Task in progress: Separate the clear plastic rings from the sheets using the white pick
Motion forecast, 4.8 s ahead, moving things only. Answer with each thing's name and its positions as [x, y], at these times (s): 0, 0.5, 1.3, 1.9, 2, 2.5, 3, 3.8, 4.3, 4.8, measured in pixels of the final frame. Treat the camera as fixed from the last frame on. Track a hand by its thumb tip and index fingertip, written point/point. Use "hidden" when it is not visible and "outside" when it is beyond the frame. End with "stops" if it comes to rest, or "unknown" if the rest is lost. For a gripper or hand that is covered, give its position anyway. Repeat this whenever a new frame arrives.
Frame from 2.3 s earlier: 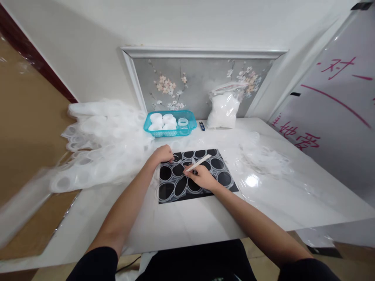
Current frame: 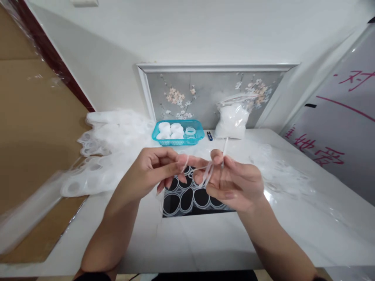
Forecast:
white pick: [225, 151] [281, 134] hidden [218, 174] [219, 175] [219, 186] [250, 158] [226, 177] [231, 180] [248, 149]
bunch of clear plastic rings: [207, 175] [253, 154] outside hidden hidden hidden hidden hidden hidden hidden
left hand: [187, 166]/[182, 172] [202, 163]/[197, 179] [237, 165]/[240, 151] [208, 205]/[205, 193] [208, 206]/[206, 193] [208, 207]/[205, 193] [207, 204]/[205, 197] [222, 207]/[216, 191] [222, 208]/[217, 191] [217, 205]/[215, 192]
right hand: [224, 159]/[215, 169] [263, 143]/[248, 151] outside [203, 180]/[201, 182] [204, 181]/[201, 182] [205, 188]/[199, 189] [228, 156]/[226, 161] [215, 180]/[213, 181] [215, 182]/[212, 182] [231, 157]/[227, 159]

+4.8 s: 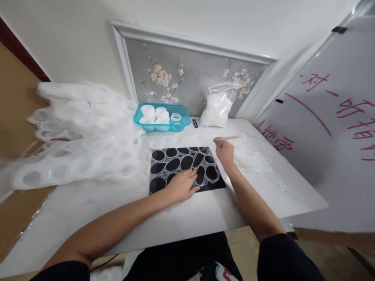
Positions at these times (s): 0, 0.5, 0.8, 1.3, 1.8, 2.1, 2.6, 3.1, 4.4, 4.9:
white pick: [229, 138] [234, 142] [224, 147] [213, 150] [206, 152] [206, 152] [227, 139] [236, 112] [276, 122] [359, 127]
bunch of clear plastic rings: hidden hidden hidden hidden hidden hidden [211, 149] [212, 129] [227, 115] hidden
thin clear plastic ring: hidden hidden hidden [200, 150] [197, 150] [193, 148] [182, 124] [176, 129] [193, 128] [202, 132]
left hand: [199, 188]/[198, 177] [201, 169]/[202, 167] [203, 164]/[200, 167] [202, 144]/[201, 152] [195, 144]/[196, 148] [188, 138]/[189, 141] [174, 108]/[185, 115] [119, 97]/[166, 114] [97, 119]/[202, 94] [197, 125]/[220, 119]
right hand: [214, 145]/[210, 147] [218, 144]/[214, 151] [211, 147]/[207, 151] [205, 151]/[204, 157] [202, 154]/[200, 158] [200, 154]/[201, 158] [213, 136]/[208, 139] [242, 106]/[231, 110] [250, 118]/[245, 115] [301, 121]/[313, 112]

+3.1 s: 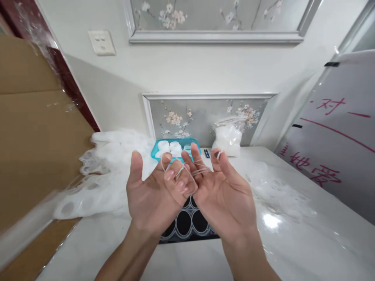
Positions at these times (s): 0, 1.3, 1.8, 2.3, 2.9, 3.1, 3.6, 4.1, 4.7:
white pick: [219, 156] [247, 167] [310, 176] [251, 191] [236, 195] [234, 194] [235, 195] [251, 171] [238, 149]
bunch of clear plastic rings: [200, 170] [209, 161] hidden hidden hidden hidden hidden hidden hidden
thin clear plastic ring: [175, 169] [184, 171] [195, 172] hidden hidden hidden hidden hidden hidden
left hand: [138, 150]/[164, 161] [122, 170]/[191, 144] [190, 166]/[210, 160] [293, 178]/[291, 180] [228, 217]/[228, 208] [229, 218]/[228, 208] [229, 220]/[228, 208] [229, 223]/[228, 213] [192, 162]/[198, 151]
right hand: [222, 152]/[214, 155] [228, 162]/[221, 161] [270, 166]/[268, 162] unknown

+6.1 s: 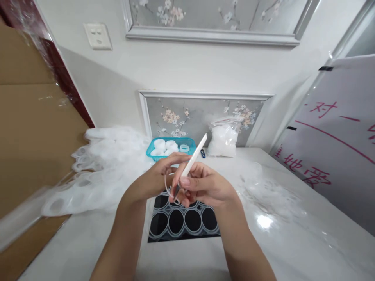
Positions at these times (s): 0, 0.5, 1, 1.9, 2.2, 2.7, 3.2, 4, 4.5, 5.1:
white pick: [192, 161] [206, 157] [198, 169] [211, 152] [215, 146] [212, 160] [215, 137] [212, 137] [202, 161] [235, 144]
bunch of clear plastic rings: hidden [175, 158] [169, 160] [189, 163] [188, 149] [185, 152] [189, 145] [188, 154] [176, 153] [187, 153]
left hand: [188, 181]/[199, 163] [170, 155]/[171, 151] [174, 156]/[170, 146] [184, 173]/[186, 159] [175, 152]/[187, 155] [186, 156]/[191, 160] [188, 162]/[188, 167] [185, 160]/[188, 170] [181, 151]/[180, 155] [187, 152]/[181, 148]
right hand: [180, 182]/[175, 187] [181, 179]/[177, 180] [178, 188]/[172, 187] unknown

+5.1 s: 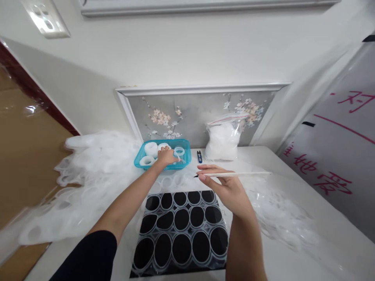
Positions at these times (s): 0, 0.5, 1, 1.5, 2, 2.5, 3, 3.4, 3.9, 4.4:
white pick: [232, 174] [236, 174] [236, 173] [237, 176] [248, 225] [251, 265] [264, 274] outside [259, 279] [230, 219]
clear plastic sheet of rings: [181, 225] [181, 225] [181, 225] [181, 225] [181, 225] [185, 228] [180, 231] [178, 232] [183, 233] [183, 222]
left hand: [181, 160]/[174, 154] [182, 162]/[177, 160] [183, 162]/[179, 162] [180, 152]/[182, 152] [141, 254]/[148, 251] outside outside [125, 279]/outside [141, 264]/[134, 273] [140, 235]/[143, 229]
right hand: [200, 176]/[197, 175] [204, 174]/[201, 173] [204, 173]/[200, 173] [202, 175]/[199, 175] [221, 234]/[219, 235] outside outside outside outside [215, 230]/[218, 233]

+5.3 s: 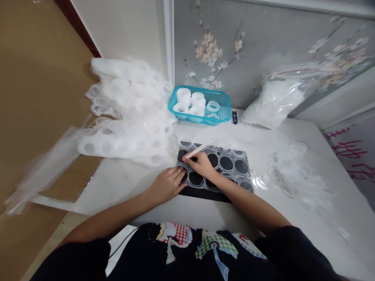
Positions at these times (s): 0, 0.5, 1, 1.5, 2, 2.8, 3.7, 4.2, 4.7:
white pick: [196, 151] [193, 168] [217, 154] [216, 157] [203, 178] [219, 155] [212, 163] [235, 138] [251, 154]
left hand: [187, 184]/[186, 172] [186, 184]/[185, 171] [189, 180]/[187, 173] [198, 186]/[195, 170] [198, 187]/[196, 170] [199, 181]/[197, 171] [197, 182]/[197, 171] [195, 181]/[195, 172] [202, 164]/[203, 154]
right hand: [183, 158]/[182, 160] [183, 166]/[179, 167] [205, 150]/[202, 153] [198, 162]/[197, 164] [198, 167]/[193, 167] [202, 158]/[201, 160] [198, 165]/[195, 165] [223, 134]/[218, 135] [224, 154]/[219, 157]

